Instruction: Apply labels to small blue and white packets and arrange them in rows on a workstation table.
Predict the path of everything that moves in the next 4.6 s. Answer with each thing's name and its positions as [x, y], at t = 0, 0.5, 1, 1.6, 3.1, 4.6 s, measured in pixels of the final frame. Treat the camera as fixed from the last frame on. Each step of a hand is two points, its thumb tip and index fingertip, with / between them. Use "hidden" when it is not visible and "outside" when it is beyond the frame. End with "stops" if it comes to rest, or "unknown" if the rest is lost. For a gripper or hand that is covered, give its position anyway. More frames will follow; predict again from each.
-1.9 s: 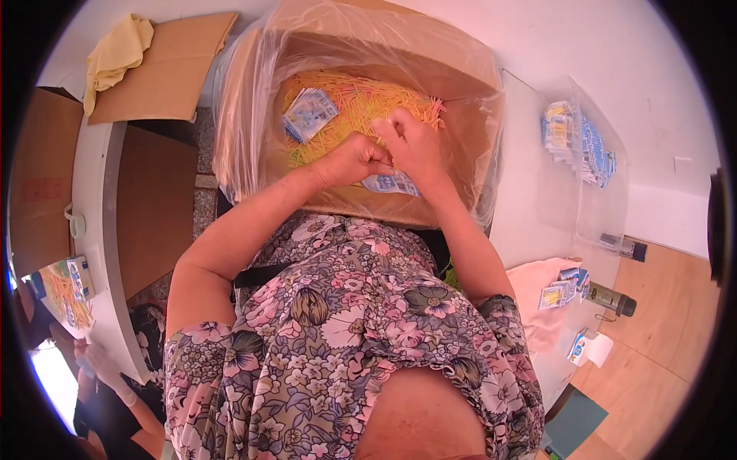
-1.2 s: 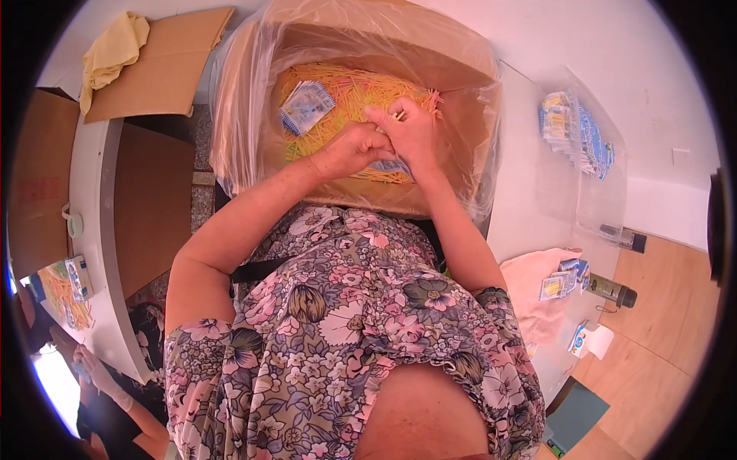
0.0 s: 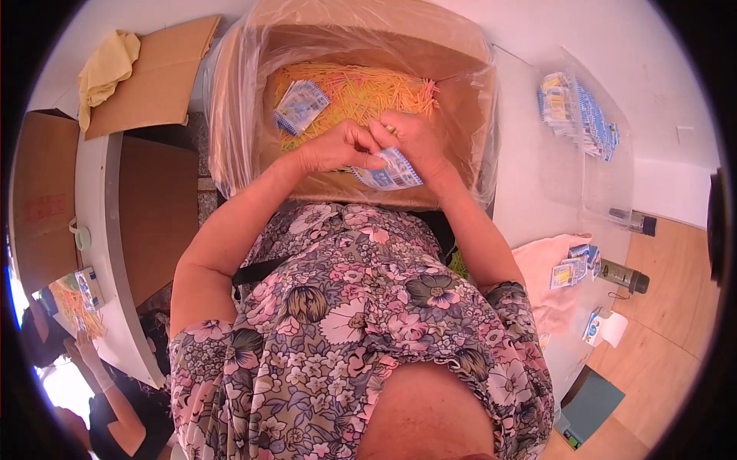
blue and white packet: [388, 170] [384, 153] [382, 129] [388, 136] [572, 262] [562, 260]
blue and white packet: [302, 106] [302, 106] [302, 106] [302, 106] [302, 108] [339, 82]
bunch of yellow sticks: [389, 129] [412, 139] [437, 151] [415, 133] hidden hidden
left hand: [382, 161]/[378, 162] [379, 144]/[383, 144] [376, 124]/[377, 130] [377, 137]/[380, 132] [300, 113]/[289, 80] [332, 74]/[336, 80]
right hand: [375, 130]/[385, 130] [404, 131]/[409, 129] [428, 123]/[432, 133] [406, 102]/[418, 117] [577, 257]/[586, 250] [373, 163]/[371, 161]

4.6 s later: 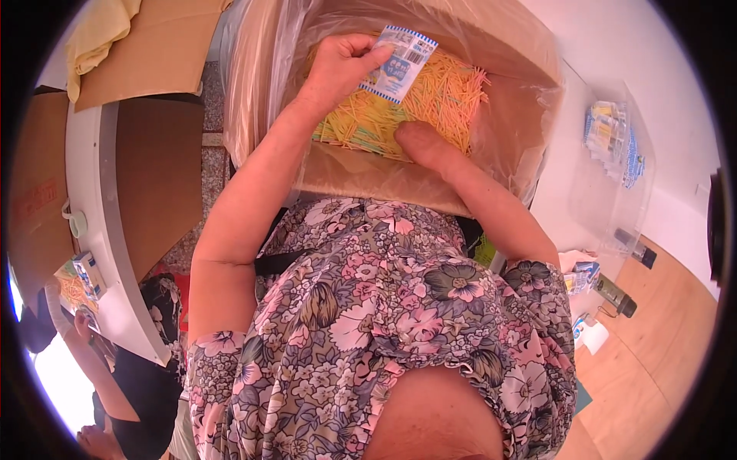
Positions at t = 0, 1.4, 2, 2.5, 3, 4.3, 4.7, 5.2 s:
blue and white packet: [397, 63] [423, 158] [425, 128] [436, 133] [432, 126] [579, 281] stops
blue and white packet: hidden [343, 77] [343, 77] [343, 77] [343, 77] [354, 55] [351, 66] [385, 94]
bunch of yellow sticks: hidden hidden hidden [464, 131] [424, 132] hidden hidden hidden
left hand: [390, 52]/[392, 58] [430, 145]/[428, 145] [427, 118]/[422, 123] [425, 133]/[429, 128] [423, 121]/[422, 119] [341, 45]/[336, 34] [332, 57]/[333, 51] [379, 88]/[381, 87]
right hand: [406, 145]/[404, 141] [421, 99]/[430, 111] [441, 131]/[451, 136] [460, 105]/[468, 118] [457, 115]/[462, 108] [407, 129]/[408, 129] [394, 131]/[392, 133] [408, 101]/[408, 107]

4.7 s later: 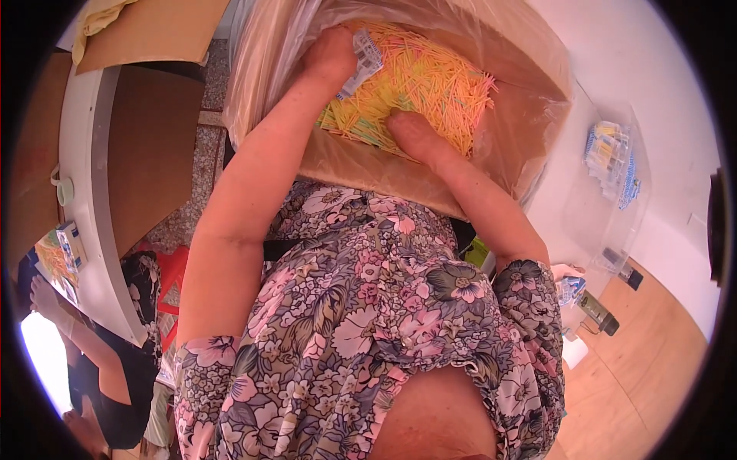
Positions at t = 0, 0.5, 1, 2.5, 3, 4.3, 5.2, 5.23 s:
blue and white packet: [363, 55] [395, 87] [422, 128] [421, 82] [430, 99] stops
bunch of yellow sticks: hidden hidden [427, 92] [418, 161] [484, 119] hidden [425, 107] [426, 109]
left hand: [344, 45]/[345, 39] [389, 80]/[391, 80] [416, 120]/[415, 119] [419, 77]/[423, 78] [424, 98]/[423, 99] [423, 94]/[425, 95] [427, 85]/[435, 95] [427, 85]/[436, 94]
right hand: [396, 127]/[394, 129] [415, 99]/[414, 104] [434, 84]/[428, 85] [414, 153]/[421, 152] [488, 84]/[484, 99] [448, 71]/[460, 78] [467, 86]/[471, 71] [458, 90]/[463, 74]

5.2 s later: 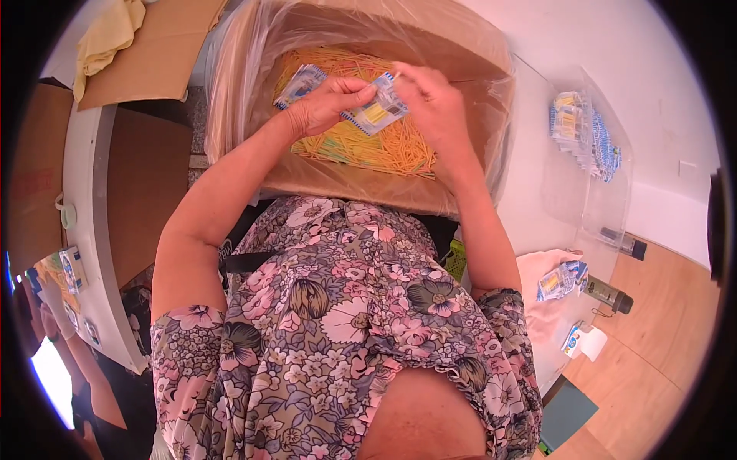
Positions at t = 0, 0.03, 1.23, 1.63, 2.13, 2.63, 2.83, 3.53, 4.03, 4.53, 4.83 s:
blue and white packet: [377, 106] [376, 104] [547, 283] [550, 278] [557, 269] stops
blue and white packet: [301, 86] [301, 86] [293, 86] [310, 89] [321, 79] [338, 51] [344, 49] [341, 46] [352, 95] [377, 117] [373, 123]
bunch of yellow sticks: [374, 114] [373, 114] [542, 285] hidden hidden hidden hidden hidden hidden hidden hidden
bunch of green and yellow sticks: hidden hidden hidden hidden hidden hidden hidden [342, 124] [369, 73] [369, 78] [368, 84]
left hand: [371, 93]/[383, 101] [371, 93]/[383, 101] [287, 88]/[283, 70] [294, 88]/[293, 77] [306, 78]/[307, 71] [329, 48]/[332, 48] [335, 47]/[339, 46] [331, 45]/[333, 48] [350, 90]/[354, 89] [373, 114]/[376, 113] [371, 114]/[375, 111]
right hand: [401, 82]/[404, 69] [394, 88]/[398, 74] [556, 286]/[566, 276] [576, 258]/[584, 252] [416, 118]/[421, 97] [348, 150]/[347, 146] [339, 148]/[340, 148] [331, 111]/[330, 114] [368, 54]/[359, 62] [377, 75]/[370, 78] [397, 94]/[395, 101]

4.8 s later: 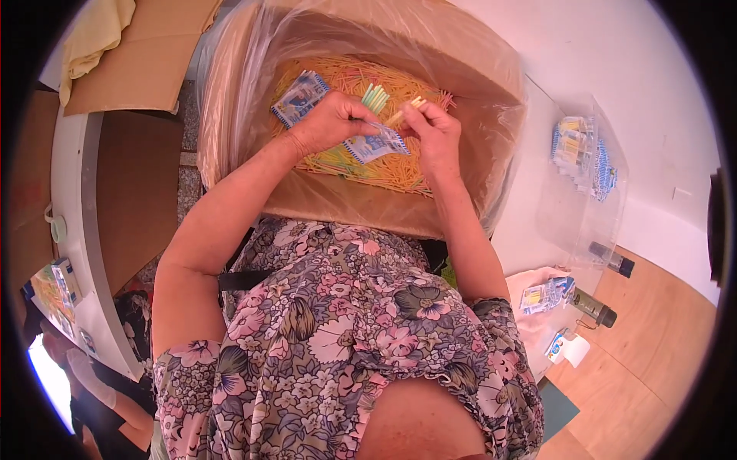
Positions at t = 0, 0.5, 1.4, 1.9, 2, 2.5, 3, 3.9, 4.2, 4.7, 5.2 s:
blue and white packet: [377, 144] [370, 158] [392, 128] [390, 134] [388, 140] [540, 286] [541, 288] [545, 294] stops
blue and white packet: [301, 98] [301, 98] [301, 98] [301, 98] [301, 98] [285, 90] [314, 101] [348, 77] [360, 135] [373, 163] [378, 172]
bunch of green and yellow sticks: [373, 100] [386, 110] [432, 143] [396, 132] [389, 145] [538, 289] hidden hidden hidden hidden hidden
bunch of yellow and pale green sticks: hidden hidden hidden hidden hidden hidden hidden hidden [395, 107] [377, 116] [380, 128]
left hand: [375, 132]/[379, 129] [374, 146]/[379, 141] [379, 129]/[378, 127] [376, 132]/[379, 132] [379, 133]/[382, 134] [282, 86]/[283, 66] [296, 90]/[294, 84] [345, 70]/[344, 65] [359, 132]/[362, 127] [380, 159]/[385, 154] [375, 167]/[379, 160]
right hand: [403, 113]/[400, 119] [368, 103]/[377, 109] [426, 107]/[434, 123] [407, 114]/[414, 110] [410, 127]/[418, 115] [545, 287]/[556, 276] [566, 265]/[580, 260] [371, 141]/[373, 139] [385, 120]/[390, 124] [380, 106]/[381, 112] [378, 114]/[390, 126]

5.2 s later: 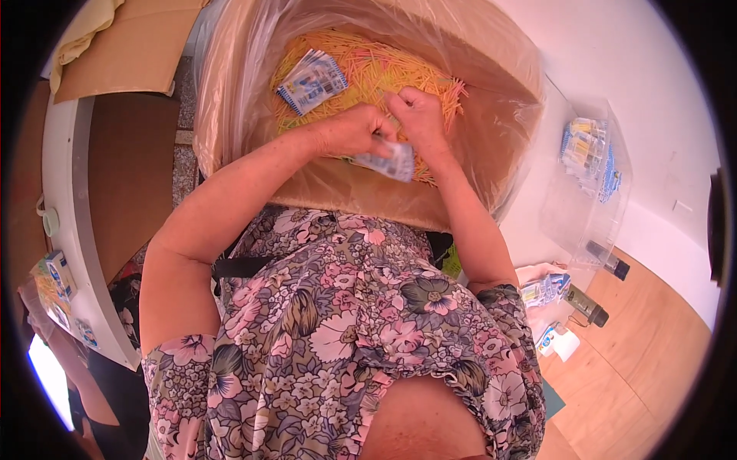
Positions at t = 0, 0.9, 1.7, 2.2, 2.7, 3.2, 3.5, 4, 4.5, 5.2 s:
blue and white packet: [386, 160] [402, 113] [413, 117] [414, 131] [534, 293] [542, 297] stops
blue and white packet: [312, 80] [312, 80] [312, 80] [312, 80] [322, 74] [316, 77] [339, 41] [363, 60] [396, 155] [397, 146]
bunch of yellow and pale green sticks: [389, 113] [458, 144] [421, 100] [401, 133] [527, 294] hidden hidden hidden hidden hidden
left hand: [382, 154]/[387, 147] [396, 115]/[395, 115] [395, 111]/[397, 112] [396, 113]/[398, 121] [308, 76]/[296, 58] [291, 61]/[297, 54] [320, 41]/[315, 33] [354, 52]/[354, 50] [394, 146]/[392, 144] [395, 134]/[394, 131]
right hand: [388, 98]/[399, 111] [451, 107]/[458, 123] [433, 102]/[435, 97] [412, 133]/[425, 107] [543, 290]/[550, 284] [495, 194]/[500, 184] [383, 141]/[381, 137] [379, 146]/[381, 141] [396, 106]/[396, 113] [422, 93]/[413, 84]

